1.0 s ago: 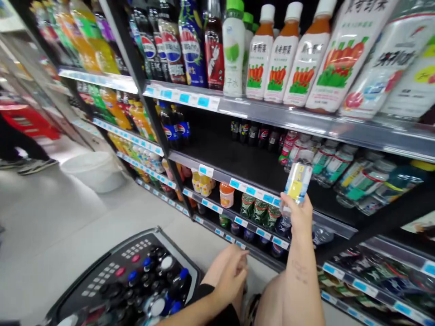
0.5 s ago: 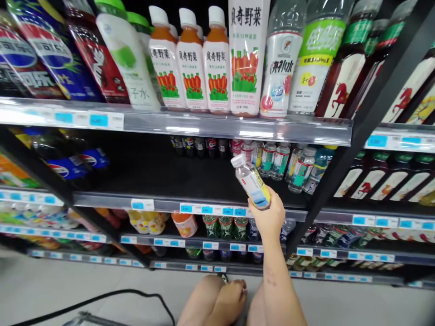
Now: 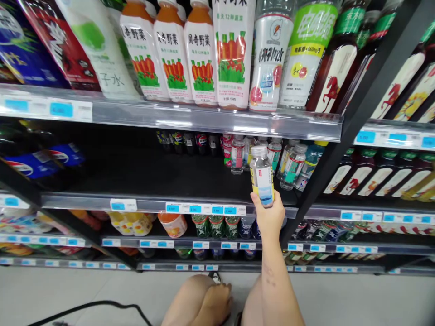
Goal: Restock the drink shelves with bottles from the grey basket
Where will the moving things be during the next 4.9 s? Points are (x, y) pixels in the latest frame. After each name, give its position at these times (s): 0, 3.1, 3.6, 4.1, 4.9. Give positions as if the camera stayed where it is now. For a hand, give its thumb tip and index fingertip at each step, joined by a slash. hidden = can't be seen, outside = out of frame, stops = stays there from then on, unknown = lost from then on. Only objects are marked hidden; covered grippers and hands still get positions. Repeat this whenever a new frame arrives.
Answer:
clear soda water bottle with yellow label: (262, 177) (280, 167) stops
right hand: (253, 192)/(264, 191) (252, 188)/(262, 181) (234, 201)/(231, 205) (225, 221)/(224, 225) (227, 221)/(228, 224)

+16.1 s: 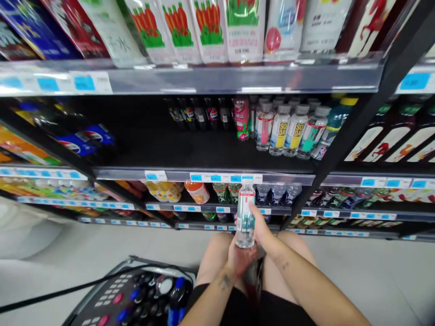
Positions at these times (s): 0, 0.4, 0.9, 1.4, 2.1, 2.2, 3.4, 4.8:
clear soda water bottle with green label: (245, 216) (241, 216) (233, 218) (233, 170) (306, 142) (306, 141) (310, 140) (314, 139)
left hand: (243, 232)/(251, 241) (232, 236)/(247, 244) (227, 236)/(240, 250) (241, 227)/(258, 233) (251, 227)/(262, 230) (252, 227)/(263, 230) (252, 230)/(261, 231) (251, 230)/(260, 232)
right hand: (248, 203)/(241, 209) (234, 221)/(237, 208) (226, 231)/(231, 211) (243, 165)/(239, 150) (293, 147)/(310, 139) (291, 148)/(316, 139) (286, 157)/(293, 146) (281, 146)/(295, 146)

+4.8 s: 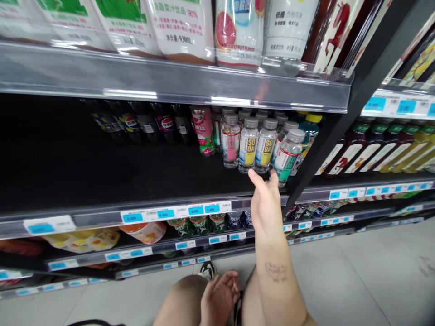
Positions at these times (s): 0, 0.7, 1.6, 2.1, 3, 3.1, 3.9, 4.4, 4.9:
clear soda water bottle with green label: (287, 158) (299, 154) (295, 159) (294, 158) (264, 198) stops
left hand: (222, 275)/(235, 274) (222, 275)/(233, 273) (223, 275)/(234, 274) (225, 275)/(237, 274) (232, 285)/(245, 290) (235, 293)/(244, 294) outside outside outside
right hand: (252, 169)/(268, 165) (273, 166)/(276, 165) (280, 171)/(302, 166) (281, 173)/(299, 168) unknown

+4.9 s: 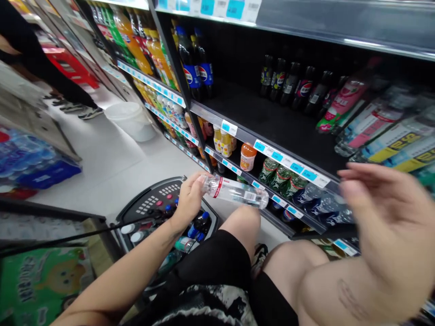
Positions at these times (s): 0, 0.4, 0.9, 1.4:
clear bottle with pink and white label: (235, 192) (253, 201) (273, 194) (270, 208)
left hand: (203, 177)/(211, 180) (232, 181)/(239, 186) (263, 207)/(271, 217) (253, 209)/(266, 233)

